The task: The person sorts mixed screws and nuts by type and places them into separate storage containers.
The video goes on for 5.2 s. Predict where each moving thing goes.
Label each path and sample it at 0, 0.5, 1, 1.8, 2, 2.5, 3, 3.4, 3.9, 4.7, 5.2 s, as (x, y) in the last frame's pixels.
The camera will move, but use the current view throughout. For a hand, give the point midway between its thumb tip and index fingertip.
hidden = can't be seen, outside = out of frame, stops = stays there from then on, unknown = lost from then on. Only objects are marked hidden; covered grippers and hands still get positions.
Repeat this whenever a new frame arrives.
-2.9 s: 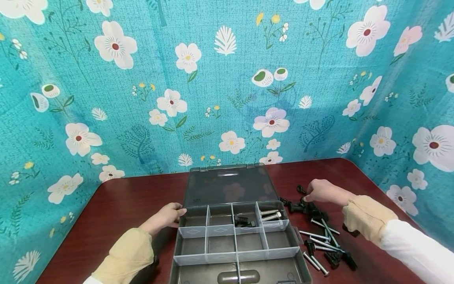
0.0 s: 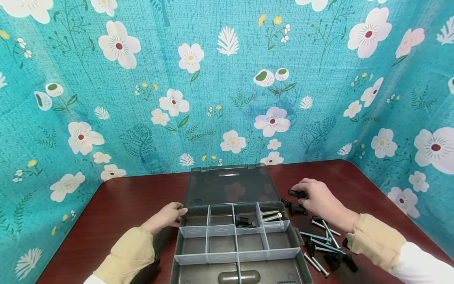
black hex bolt: (297, 193) (287, 198) (273, 201) (252, 206) (251, 207) (246, 217) stops
right hand: (300, 196) (291, 199) (279, 202) (256, 209) (254, 210) (253, 210) (265, 211) (283, 206) (293, 206) (296, 211) (296, 214)

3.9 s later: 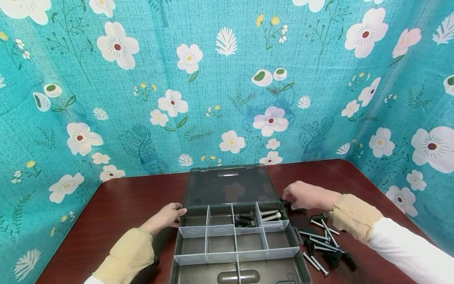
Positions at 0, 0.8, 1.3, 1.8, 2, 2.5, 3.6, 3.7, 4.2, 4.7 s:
black hex bolt: (298, 210) (292, 208) (292, 209) (293, 207) (292, 203) (286, 199) (254, 212) (252, 214) (245, 216) (242, 217)
right hand: (292, 206) (295, 210) (295, 213) (295, 209) (294, 206) (287, 202) (259, 214) (256, 216) (248, 218) (244, 219)

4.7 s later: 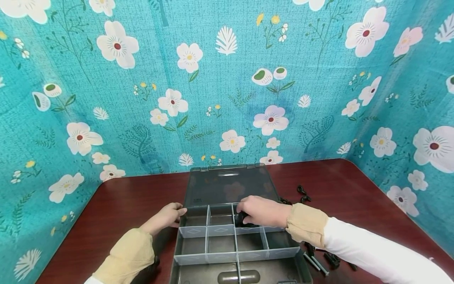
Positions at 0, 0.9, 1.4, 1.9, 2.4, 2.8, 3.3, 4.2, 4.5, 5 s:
black hex bolt: hidden (319, 217) (319, 217) (319, 217) (319, 217) (319, 217) (317, 216) (311, 210) (309, 204) (302, 205)
right hand: (244, 219) (270, 203) (284, 198) (302, 197) (316, 205) (322, 215) (321, 219) (317, 213) (314, 206) (305, 207)

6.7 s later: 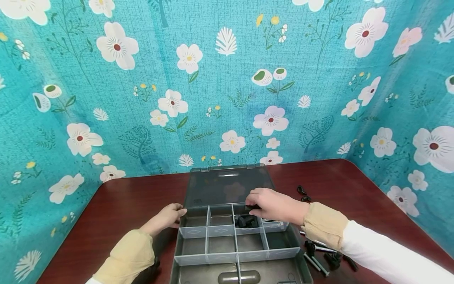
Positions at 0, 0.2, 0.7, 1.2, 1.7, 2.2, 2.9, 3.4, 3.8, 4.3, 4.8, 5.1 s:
black hex bolt: (253, 207) (250, 207) (244, 212) stops
black hex bolt: (311, 248) (311, 248) (311, 248) (311, 248) (311, 248) (311, 248) (311, 248) (308, 242) (308, 243) (309, 237) (304, 216) (295, 223)
right hand: (253, 212) (250, 211) (247, 205) (258, 211) (273, 217) (290, 222) (309, 235) (310, 245) (314, 248) (312, 238) (306, 219) (296, 224)

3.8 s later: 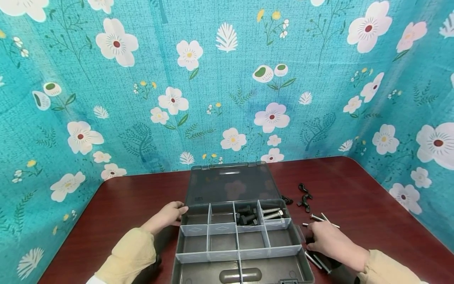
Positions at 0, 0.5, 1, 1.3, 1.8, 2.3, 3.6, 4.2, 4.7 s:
black hex bolt: (310, 241) (311, 235) (306, 214) (296, 221) (287, 230) (286, 238) stops
right hand: (316, 246) (314, 236) (307, 217) (297, 221) (287, 233) (292, 230) (330, 251) (333, 258) (334, 262)

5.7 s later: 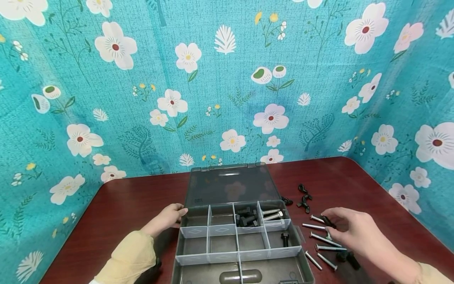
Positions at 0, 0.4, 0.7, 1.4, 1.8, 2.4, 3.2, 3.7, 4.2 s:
black hex bolt: (329, 223) (316, 217) (300, 223) (280, 233) (277, 240) stops
black hex bolt: (353, 261) (353, 261) (353, 261) (353, 261) (353, 261) (353, 261) (353, 261) (351, 262) (345, 249)
right hand: (328, 224) (316, 219) (300, 224) (282, 234) (287, 232) (316, 240) unknown

